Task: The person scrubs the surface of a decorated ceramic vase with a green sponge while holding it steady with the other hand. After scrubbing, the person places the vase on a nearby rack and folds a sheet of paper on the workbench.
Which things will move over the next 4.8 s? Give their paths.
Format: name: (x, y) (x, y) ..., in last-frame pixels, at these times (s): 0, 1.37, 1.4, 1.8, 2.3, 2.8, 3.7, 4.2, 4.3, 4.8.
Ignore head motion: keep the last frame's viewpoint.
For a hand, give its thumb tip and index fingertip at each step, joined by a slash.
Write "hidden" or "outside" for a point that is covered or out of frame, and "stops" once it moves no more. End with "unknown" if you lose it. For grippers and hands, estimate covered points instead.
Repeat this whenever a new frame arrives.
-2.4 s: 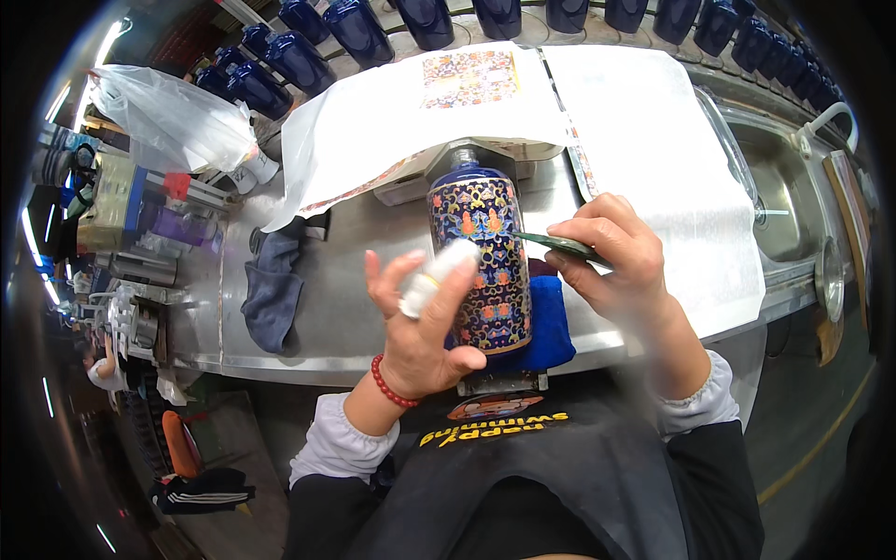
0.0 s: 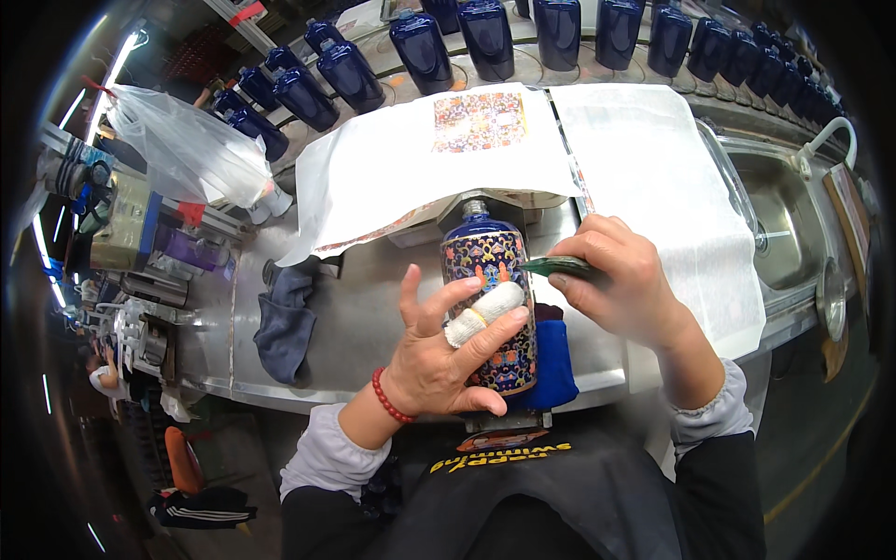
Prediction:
flat green scraper sponge: (560, 267) (485, 245) (476, 293) (513, 405) (531, 434) (549, 400) (566, 376) stops
left hand: (513, 420)/(518, 314) (504, 405)/(441, 318) (507, 402)/(441, 320) (511, 389)/(447, 313) (508, 393)/(444, 309) (509, 393)/(443, 309) (510, 379)/(447, 306) (500, 380)/(443, 307) stops
right hand: (558, 281)/(559, 263) (504, 288)/(485, 271) (506, 298)/(483, 283) (535, 392)/(512, 379) (554, 429)/(541, 425) (550, 408)/(547, 394) (562, 382)/(563, 374) (559, 383)/(562, 375) (559, 382)/(561, 375) (559, 379)/(562, 366)

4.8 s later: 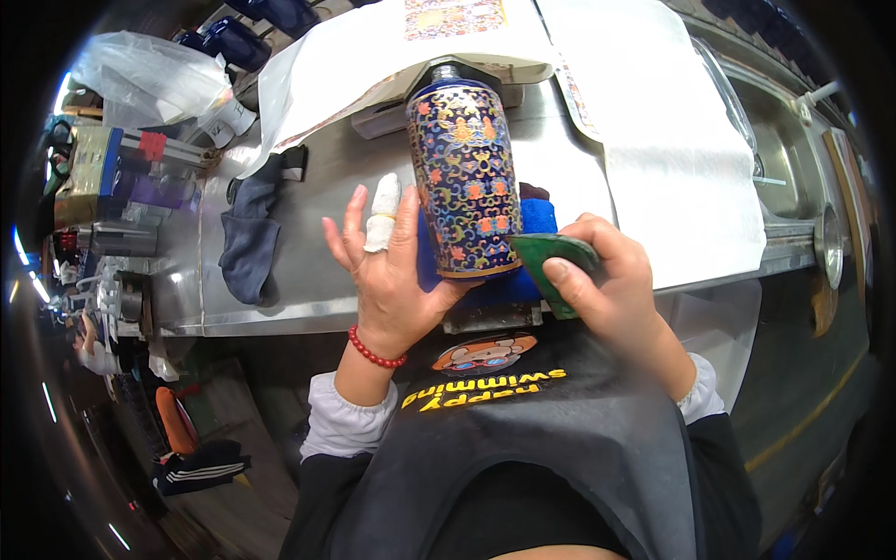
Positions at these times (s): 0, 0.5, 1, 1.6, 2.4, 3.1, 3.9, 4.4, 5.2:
flat green scraper sponge: (554, 266) (520, 260) (564, 240) (558, 243) (551, 246) (555, 246) (538, 254) (508, 292) (495, 183)
left hand: (483, 275)/(408, 188) (465, 270)/(413, 178) (437, 268)/(406, 175) (463, 266)/(413, 169) (483, 284)/(429, 206) (488, 299)/(499, 265) (481, 275)/(454, 217) (476, 290)/(462, 250) (472, 277)/(422, 201)
right hand: (550, 264)/(553, 251) (538, 269)/(528, 253) (567, 244)/(554, 195) (498, 274)/(520, 159) (542, 225)/(547, 209) (553, 226)/(549, 216) (535, 239)/(543, 224) (530, 290)/(523, 277) (515, 205)/(507, 186)

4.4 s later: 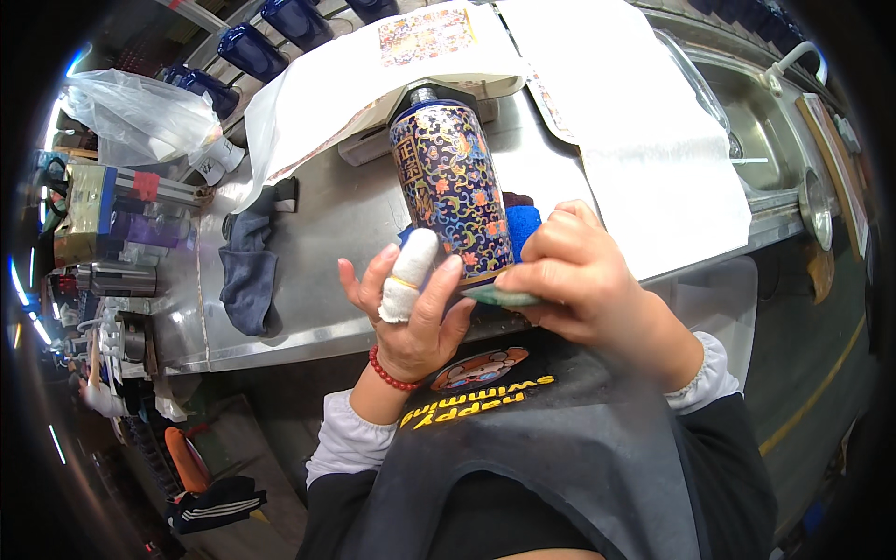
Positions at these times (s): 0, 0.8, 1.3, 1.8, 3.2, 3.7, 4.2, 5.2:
flat green scraper sponge: (501, 295) (477, 192) (444, 170) (464, 232) (514, 311) (518, 317) (507, 326) (514, 252)
left hand: (471, 298)/(454, 261) (466, 287)/(411, 218) (494, 282)/(397, 211) (497, 280)/(403, 207) (456, 269)/(403, 192) (477, 287)/(391, 200) (446, 279)/(404, 196) (470, 291)/(413, 203)
right hand: (522, 291)/(514, 279) (498, 212)/(488, 194) (449, 192)/(442, 173) (461, 222)/(446, 212) (537, 311)/(519, 306) (537, 314)/(515, 309) (530, 327)/(501, 318) (533, 283)/(475, 270)

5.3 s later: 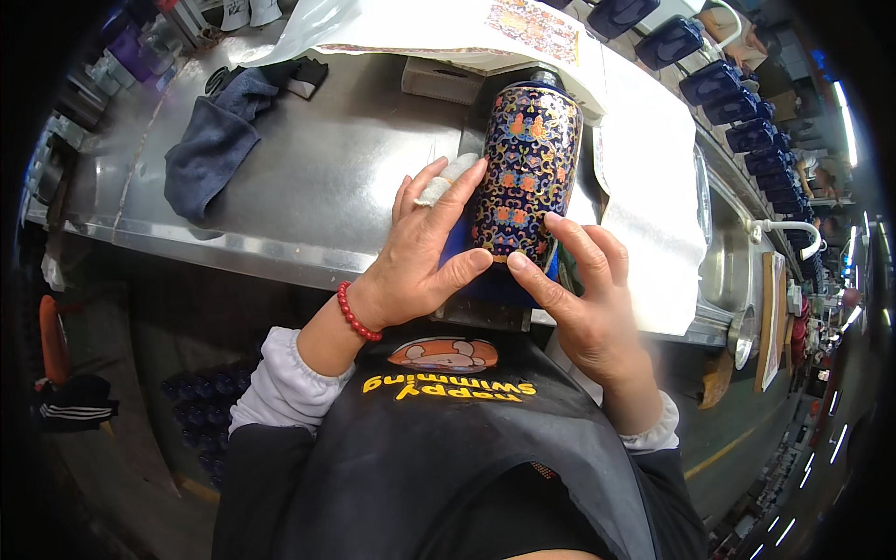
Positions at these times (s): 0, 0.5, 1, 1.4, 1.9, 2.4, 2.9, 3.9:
flat green scraper sponge: (552, 259) (550, 264) (540, 288) (532, 297) (568, 273) (569, 264) (566, 257) (576, 251)
left hand: (491, 262)/(479, 163) (501, 259)/(480, 163) (498, 262)/(475, 161) (494, 261)/(470, 162) (500, 252)/(467, 160) (501, 261)/(467, 164) (537, 318)/(523, 222) (581, 308)/(565, 181)
right hand: (546, 293)/(518, 260) (548, 293)/(513, 265) (548, 302)/(549, 286) (544, 315)/(543, 300) (564, 280)/(572, 259) (568, 260)/(571, 242) (563, 247)/(566, 233) (558, 254)/(564, 237)

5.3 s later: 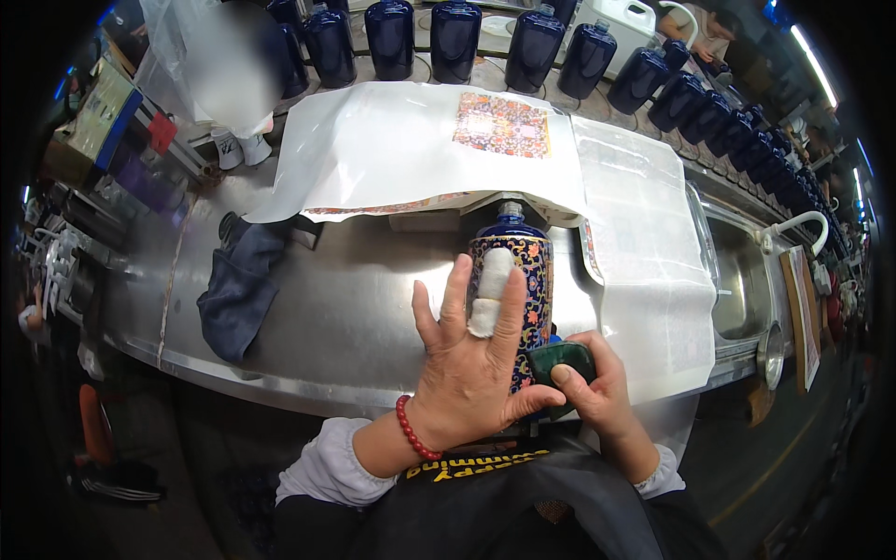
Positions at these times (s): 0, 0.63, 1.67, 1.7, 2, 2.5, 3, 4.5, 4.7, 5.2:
flat green scraper sponge: (561, 371) (561, 372) (569, 287) (569, 289) (571, 295) (572, 301) (557, 307) (560, 305) (561, 304) (503, 344)
left hand: (565, 401)/(514, 274) (554, 357)/(528, 242) (511, 383)/(464, 283) (514, 383)/(467, 282) (536, 388)/(483, 274) (531, 400)/(475, 280) (539, 400)/(477, 279) (532, 417)/(474, 280) (539, 411)/(494, 276) (501, 404)/(452, 262)
right hand: (554, 373)/(559, 350) (551, 374)/(555, 350) (569, 302)/(572, 279) (568, 299)/(573, 277) (567, 303)/(572, 284) (569, 299)/(576, 278) (560, 288)/(555, 261) (523, 347)/(523, 284) (525, 349)/(524, 285) (533, 369)/(511, 358)

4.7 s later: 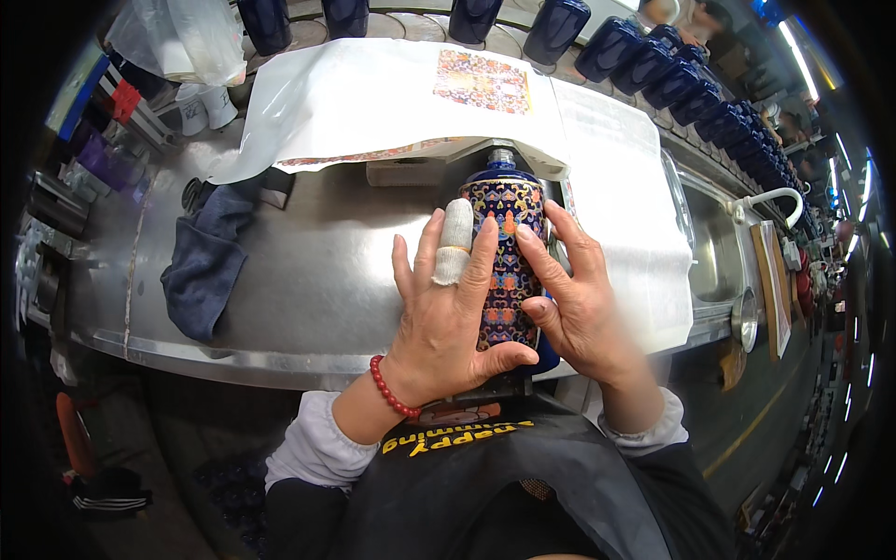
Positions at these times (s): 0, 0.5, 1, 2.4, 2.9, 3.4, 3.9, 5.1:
flat green scraper sponge: (556, 255) (500, 296) (507, 290) (521, 356) (543, 353) (521, 343) (523, 240) (551, 171)
left hand: (540, 366)/(488, 224) (506, 358)/(444, 209) (499, 403)/(480, 313) (468, 373)/(452, 330) (492, 394)/(487, 351) (480, 373)/(463, 322) (501, 352)/(453, 275) (499, 353)/(451, 270)
right hand: (519, 303)/(518, 235) (531, 321)/(510, 309) (536, 312)/(522, 301) (541, 382)/(532, 375) (549, 361)/(546, 347) (547, 358)/(536, 352) (512, 252)/(524, 231) (553, 155)/(547, 155)

